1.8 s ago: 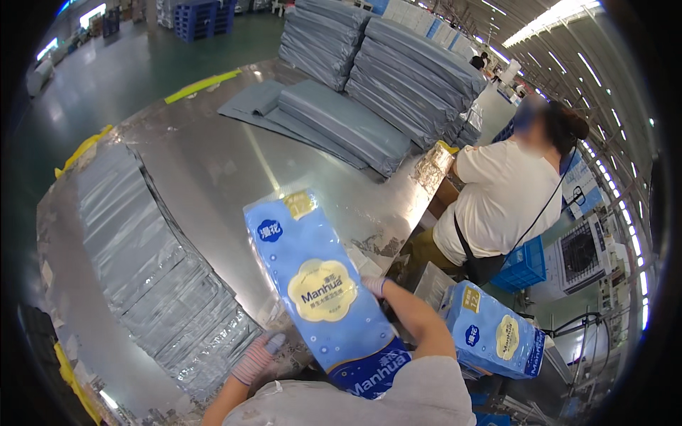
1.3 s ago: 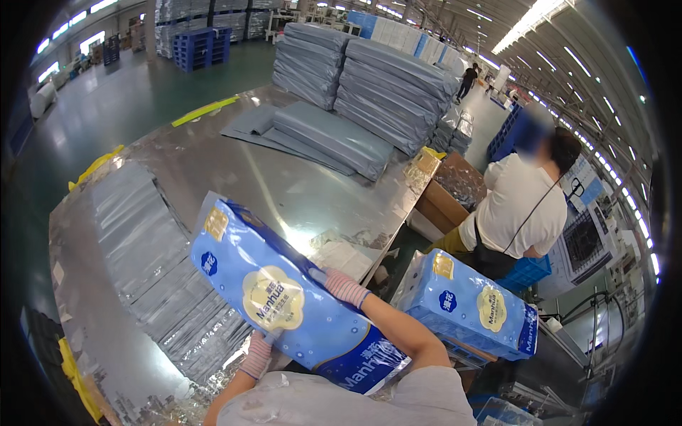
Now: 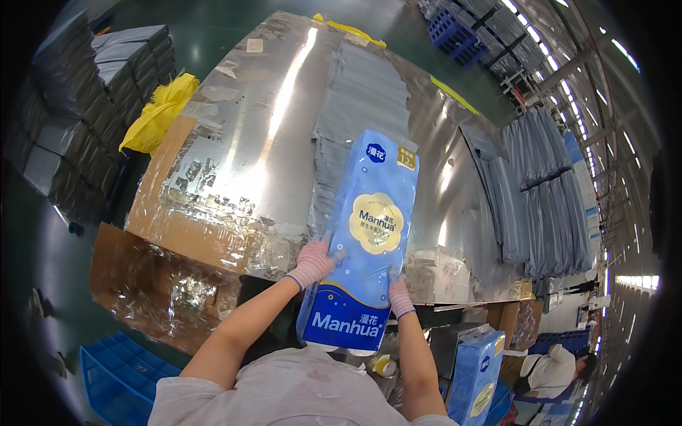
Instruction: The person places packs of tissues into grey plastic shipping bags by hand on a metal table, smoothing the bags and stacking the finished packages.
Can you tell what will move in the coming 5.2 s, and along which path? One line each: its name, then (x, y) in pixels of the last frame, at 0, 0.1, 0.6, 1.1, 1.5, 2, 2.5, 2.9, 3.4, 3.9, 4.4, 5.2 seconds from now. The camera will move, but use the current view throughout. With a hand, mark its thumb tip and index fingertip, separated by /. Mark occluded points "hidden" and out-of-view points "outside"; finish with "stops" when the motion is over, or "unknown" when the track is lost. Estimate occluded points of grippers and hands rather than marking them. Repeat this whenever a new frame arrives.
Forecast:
blue Manhua tissue pack: (364, 240) (362, 234) (362, 222) (361, 211) (361, 211) (361, 211) hidden hidden hidden hidden hidden hidden
grey plastic shipping bag: (364, 101) (364, 101) (364, 101) (373, 102) (370, 113) (352, 191) (353, 194) (343, 200) (351, 183) (359, 187) (346, 211) (342, 215)
left hand: (344, 256)/(328, 229) (341, 247)/(326, 223) (318, 177)/(311, 164) (327, 117)/(326, 111) (317, 140)/(313, 134) (298, 276)/(289, 270) (309, 297)/(308, 293) (266, 309)/(267, 310) (351, 311)/(355, 303) (352, 302)/(354, 296) (364, 313)/(364, 305) (177, 285)/(163, 273)
right hand: (391, 270)/(386, 272) (386, 266)/(383, 269) (410, 168)/(409, 167) (407, 138)/(406, 135) (404, 167)/(402, 164) (377, 296)/(376, 292) (329, 304)/(327, 296) (360, 310)/(366, 303) (346, 313)/(345, 311) (355, 312)/(351, 309) (358, 316)/(352, 309) (368, 305)/(369, 299)

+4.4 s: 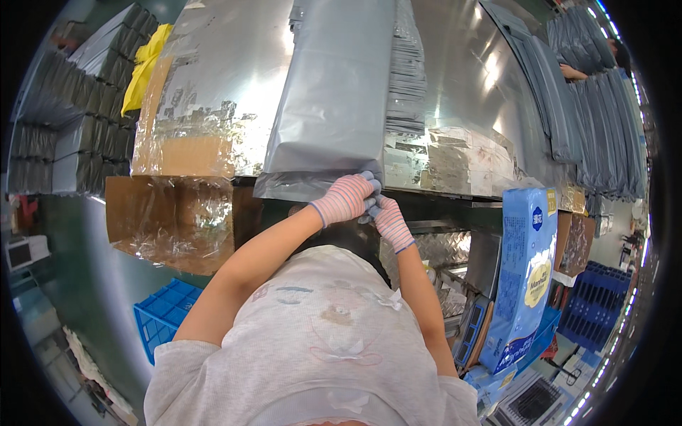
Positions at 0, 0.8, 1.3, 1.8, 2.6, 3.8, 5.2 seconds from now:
blue Manhua tissue pack: (524, 277) (524, 277) (524, 277) (524, 277) (524, 277) (524, 277) (510, 164)
grey plastic shipping bag: (336, 85) (338, 94) (336, 78) (338, 59) (339, 54) (208, 18) (217, 6)
left hand: (372, 203)/(373, 193) (172, 203)/(164, 197) (294, 153)/(274, 117) (227, 162)/(246, 185) (286, 107)/(286, 106) (184, 57)/(175, 51) (402, 156)/(402, 154)
right hand: (369, 207)/(361, 200) (385, 195)/(388, 188) (389, 189)/(384, 185) (393, 149)/(382, 153) (386, 124)/(376, 128) (258, 87)/(252, 73) (541, 183)/(539, 190)

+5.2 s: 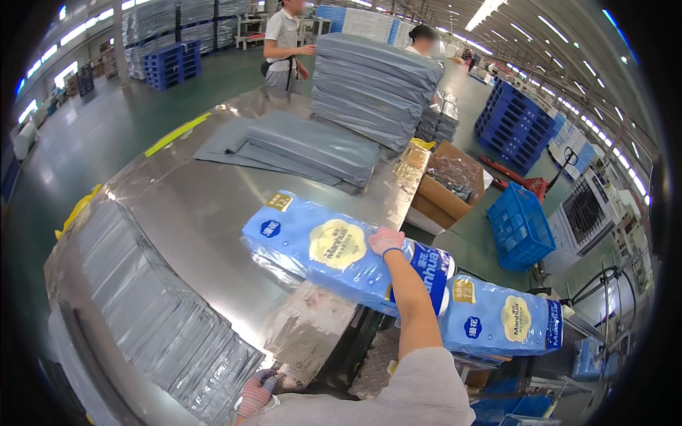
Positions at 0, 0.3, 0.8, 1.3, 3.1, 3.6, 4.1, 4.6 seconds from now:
blue Manhua tissue pack: (343, 251) (328, 280) (301, 302) (203, 335) (185, 371) stops
grey plastic shipping bag: (128, 277) (128, 277) (128, 277) (128, 277) (118, 270) (125, 275) (121, 278) (163, 341)
left hand: (275, 380)/(275, 374) (292, 365)/(294, 361) (293, 348)/(303, 341) (227, 408)/(221, 391) (124, 342)/(123, 336) (113, 338)/(116, 335) (140, 376)/(146, 372) (215, 399)/(223, 394)
right hand: (374, 236)/(381, 236) (366, 254)/(365, 261) (338, 297)/(337, 296) (270, 360)/(272, 330) (153, 274)/(155, 272) (162, 296)/(159, 287) (190, 324)/(189, 322) (292, 403)/(289, 400)

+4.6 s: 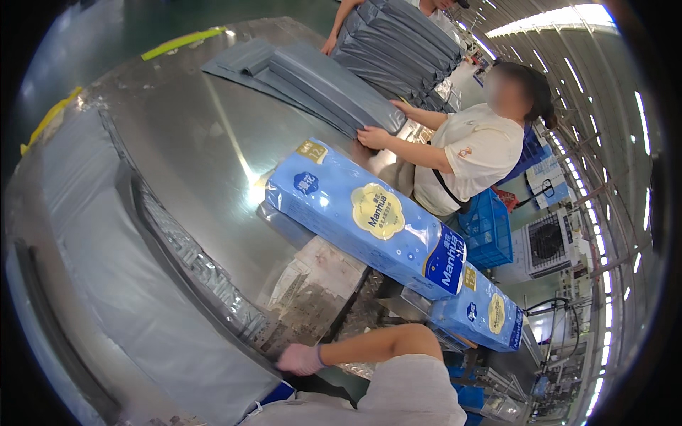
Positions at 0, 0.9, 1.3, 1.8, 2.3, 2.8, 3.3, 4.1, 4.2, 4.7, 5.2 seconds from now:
grey plastic shipping bag: (144, 298) (158, 346) (151, 313) (156, 348) (164, 360) (176, 310) (157, 333) (152, 315) (153, 313) (129, 317) hidden
left hand: (204, 369)/(211, 361) outside (243, 376)/(232, 371) (260, 378)/(252, 375) outside outside (200, 400)/(159, 398) (160, 396)/(167, 391) (159, 386)/(161, 378) (129, 387)/(124, 359) unknown
right hand: (290, 371)/(286, 367) (274, 367)/(274, 357) (261, 357)/(259, 359) (262, 378)/(256, 378) (290, 365)/(281, 366) (277, 344)/(276, 337) (256, 333)/(253, 341) (256, 310)/(250, 314) (253, 309)/(245, 312) (195, 339)/(192, 317) unknown

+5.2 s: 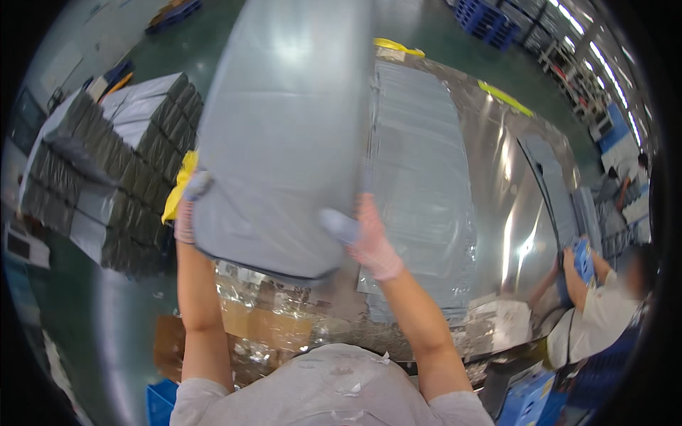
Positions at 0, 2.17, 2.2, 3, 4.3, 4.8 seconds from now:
blue Manhua tissue pack: (526, 397) (537, 344) (537, 343) (506, 333) (420, 329) (415, 325)
left hand: (205, 175)/(222, 160) (416, 204)/(411, 183) (414, 199)/(409, 178) (489, 335)/(482, 334) (405, 306)/(392, 295) (392, 244)/(395, 229)
right hand: (323, 210)/(342, 169) (547, 345)/(555, 349) (548, 344)/(555, 347) (533, 318)/(523, 324) (448, 325)/(450, 327) (469, 241)/(469, 240)

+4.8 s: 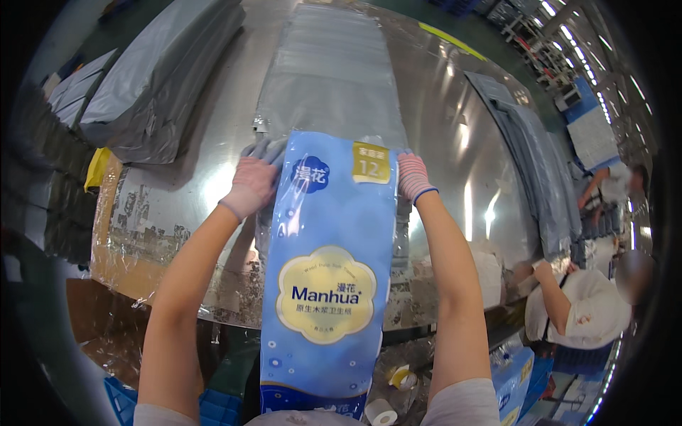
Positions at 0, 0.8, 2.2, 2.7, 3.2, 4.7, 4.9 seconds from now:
grey plastic shipping bag: (330, 85) (328, 81) (310, 175) (310, 218) (309, 194) (321, 232) (323, 233)
left hand: (281, 170)/(284, 152) (280, 131)/(288, 108) (245, 261)/(245, 252) (301, 351)/(304, 340) (238, 331)/(239, 326) (344, 365)/(343, 356) (351, 365)/(348, 359)
right hand: (398, 172)/(398, 171) (390, 136)/(390, 134) (359, 283)/(361, 282) (340, 345)/(339, 341) (318, 344)/(321, 348) (354, 360)/(351, 348) (354, 360)/(349, 348)

